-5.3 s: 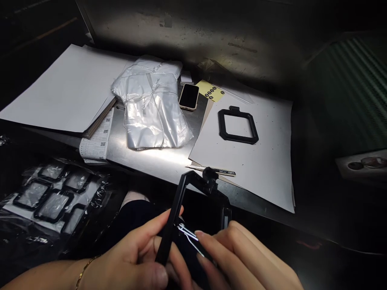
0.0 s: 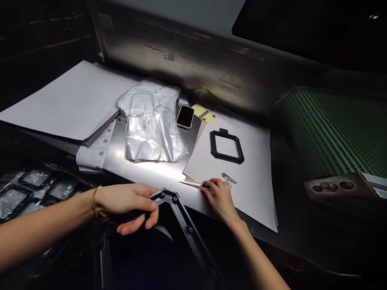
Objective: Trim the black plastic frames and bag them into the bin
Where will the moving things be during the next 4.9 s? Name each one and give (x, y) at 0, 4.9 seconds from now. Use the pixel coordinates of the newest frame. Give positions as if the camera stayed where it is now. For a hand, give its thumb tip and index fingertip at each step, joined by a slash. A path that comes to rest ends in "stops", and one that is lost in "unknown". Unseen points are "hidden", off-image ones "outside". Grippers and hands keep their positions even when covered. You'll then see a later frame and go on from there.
left hand: (160, 204)/(152, 219) (158, 215)/(150, 230)

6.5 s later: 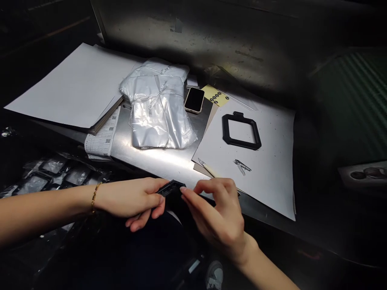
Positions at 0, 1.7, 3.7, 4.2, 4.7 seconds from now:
black plastic frame: (174, 228) (104, 185) outside (57, 225) (35, 261)
clear plastic bag: hidden (155, 120) (18, 199) (82, 187) (50, 231)
left hand: (170, 198)/(163, 209) (90, 174)/(89, 184) outside/(22, 218) (48, 212)/(62, 216) (15, 250)/(31, 257)
right hand: (194, 190)/(188, 186) (155, 124)/(157, 123) outside/(4, 222) unknown

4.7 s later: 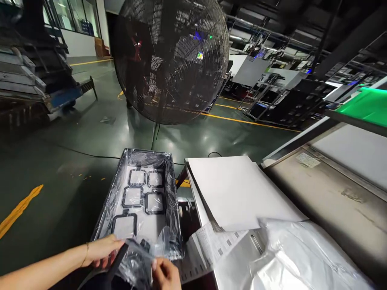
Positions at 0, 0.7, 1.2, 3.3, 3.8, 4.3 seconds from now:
black plastic frame: (123, 268) (149, 210) (146, 216) (156, 224) (155, 228) (155, 228)
clear plastic bag: (142, 259) (149, 211) (148, 214) (156, 227) stops
left hand: (126, 238)/(122, 253) (135, 208)/(135, 211) (134, 201)/(135, 206) (158, 231)/(158, 229) (155, 221)/(156, 214) (139, 212)/(139, 205)
right hand: (152, 260)/(149, 263) (163, 204)/(165, 201) (163, 197)/(165, 195) (167, 229)/(164, 232) unknown

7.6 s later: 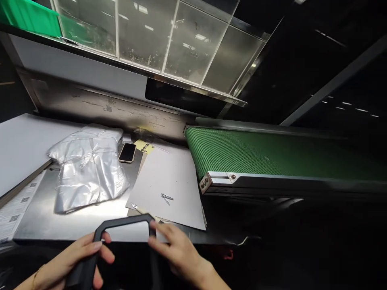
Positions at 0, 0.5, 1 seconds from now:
black plastic frame: (124, 256) (123, 250) (104, 240)
left hand: (108, 235)/(111, 236) (86, 250)/(98, 239) (87, 274)/(101, 256)
right hand: (164, 242)/(152, 237) (162, 227)/(156, 216) (135, 215)/(137, 204)

